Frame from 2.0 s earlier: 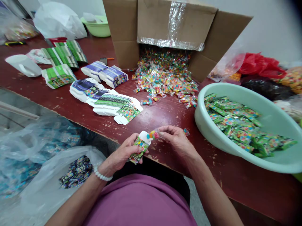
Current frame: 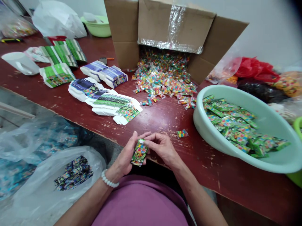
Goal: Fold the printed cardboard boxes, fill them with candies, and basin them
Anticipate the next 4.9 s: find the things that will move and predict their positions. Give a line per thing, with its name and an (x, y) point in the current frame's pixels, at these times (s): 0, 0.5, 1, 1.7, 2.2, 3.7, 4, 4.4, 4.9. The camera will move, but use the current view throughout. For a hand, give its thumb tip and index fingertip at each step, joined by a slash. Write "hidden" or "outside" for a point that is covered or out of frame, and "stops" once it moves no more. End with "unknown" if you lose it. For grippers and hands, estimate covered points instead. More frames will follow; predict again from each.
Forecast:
green printed candy box: (139, 153) (138, 151) (231, 118) hidden hidden hidden hidden hidden hidden
green printed candy box: (128, 112) (128, 112) (129, 112) (140, 139) (145, 136) (145, 143) (148, 144) (147, 150) (145, 149)
left hand: (138, 132)/(151, 135) (141, 133)/(147, 132) (130, 119)/(122, 112) (142, 144)/(149, 143) (151, 160)/(153, 145) (155, 147)/(152, 147) (149, 144)/(142, 128) (147, 142)/(148, 137) (147, 137)/(149, 135)
right hand: (143, 142)/(144, 145) (132, 164)/(138, 137) (202, 118)/(265, 91) (147, 128)/(145, 128) (136, 146)/(142, 131) (151, 137)/(153, 144) (153, 137)/(155, 130) (152, 137)/(151, 140) (152, 137)/(150, 138)

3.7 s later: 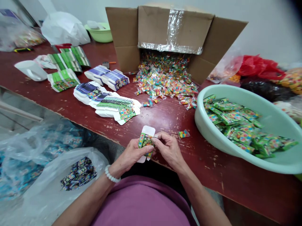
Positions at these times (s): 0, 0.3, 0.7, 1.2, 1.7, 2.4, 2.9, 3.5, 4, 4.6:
green printed candy box: (146, 144) (149, 145) (148, 150) (146, 150) (145, 150) (143, 149) (137, 146) (136, 139) (134, 135) (142, 144)
wrapped colorful candy: (147, 104) (147, 104) (147, 104) (147, 104) (147, 104) (147, 104) (144, 106) (156, 122) (156, 122) hidden
left hand: (155, 147)/(153, 147) (149, 144)/(143, 129) (148, 142)/(149, 137) (147, 137)/(150, 135) (147, 135)/(153, 132) (146, 133)/(152, 131) (142, 142)/(137, 137) (136, 144)/(137, 137) (138, 141)/(138, 134) (144, 130)/(150, 135)
right hand: (152, 138)/(154, 144) (153, 138)/(155, 130) (152, 138)/(152, 140) (153, 138)/(151, 139) (148, 140)/(149, 140) (150, 144)/(146, 142) (144, 107)/(141, 101) (160, 119)/(160, 118) (157, 117)/(160, 119) (152, 132)/(150, 134)

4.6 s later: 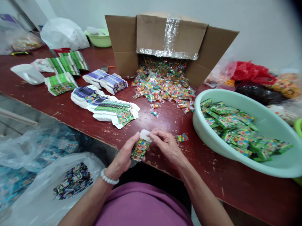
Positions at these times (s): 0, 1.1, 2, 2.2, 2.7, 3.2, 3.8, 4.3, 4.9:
green printed candy box: (125, 117) (125, 117) (125, 117) (125, 116) (142, 142) (146, 146) (145, 152) (145, 149) (146, 145)
left hand: (143, 134)/(148, 139) (144, 133)/(151, 143) (124, 118)/(119, 110) (123, 118)/(120, 114) (143, 144)/(147, 144) (153, 162)/(153, 164) (152, 160)/(152, 166) (156, 158)/(154, 160) (147, 147)/(142, 132)
right hand: (150, 136)/(149, 138) (146, 140)/(144, 142) unknown

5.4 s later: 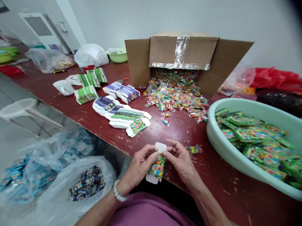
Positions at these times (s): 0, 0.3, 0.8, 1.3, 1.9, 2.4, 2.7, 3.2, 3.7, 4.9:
green printed candy box: (157, 165) (156, 163) (155, 163) (151, 163) (142, 149) (149, 153) (156, 162) (153, 158) (155, 164) (152, 161)
wrapped colorful candy: (166, 122) (166, 122) (166, 122) (166, 122) (165, 124) (162, 150) (161, 152) hidden hidden hidden
left hand: (159, 155)/(160, 154) (158, 152)/(157, 148) (155, 146)/(166, 155) (152, 145)/(158, 144) (147, 146)/(142, 136) (151, 154)/(147, 143) (162, 165)/(163, 156) (152, 143)/(161, 151) (153, 144)/(166, 154) (152, 146)/(156, 149)
right hand: (163, 152)/(162, 149) (164, 152)/(162, 153) (159, 152)/(159, 152) (157, 152)/(155, 153) (166, 125)/(167, 125) (163, 146)/(162, 141) (161, 145)/(161, 144) (160, 151)/(159, 143) (161, 153)/(158, 154) (149, 173)/(151, 148)

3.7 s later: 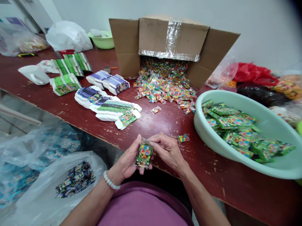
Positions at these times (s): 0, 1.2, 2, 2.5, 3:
green printed candy box: (127, 118) (127, 118) (127, 118) (138, 123) (140, 139)
green printed candy box: hidden hidden hidden (140, 134) (150, 133)
left hand: (142, 136)/(155, 145) (141, 138)/(145, 140) (120, 123)/(116, 118) (129, 127)/(126, 120) (138, 136)/(141, 135)
right hand: (150, 144)/(147, 145) (139, 163)/(141, 139) unknown

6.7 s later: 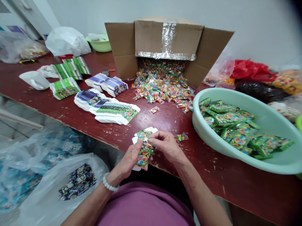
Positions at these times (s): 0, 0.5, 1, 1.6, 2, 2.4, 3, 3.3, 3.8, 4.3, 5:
green printed candy box: (144, 154) (139, 154) (120, 189) (139, 158) (136, 160) (134, 165) (138, 167) (137, 161) stops
wrapped colorful candy: (154, 110) (154, 110) (153, 112) (145, 147) hidden hidden hidden hidden hidden hidden hidden
left hand: (143, 137)/(154, 150) (144, 144)/(145, 141) (118, 193)/(124, 181) (143, 161)/(146, 147) (137, 143)/(145, 147) (137, 146)/(144, 151) (142, 148)/(149, 154) (139, 142)/(145, 146) (134, 137)/(148, 144) (136, 140)/(147, 139) (138, 140)/(149, 143)
right hand: (147, 140)/(150, 143) (147, 124)/(145, 127) (153, 107)/(155, 112) (148, 142)/(150, 144) (144, 149)/(144, 142) (141, 158)/(140, 158) (142, 156)/(141, 156) (141, 157)/(143, 146) (143, 150)/(147, 146) (143, 149)/(145, 146) (141, 148)/(142, 150)

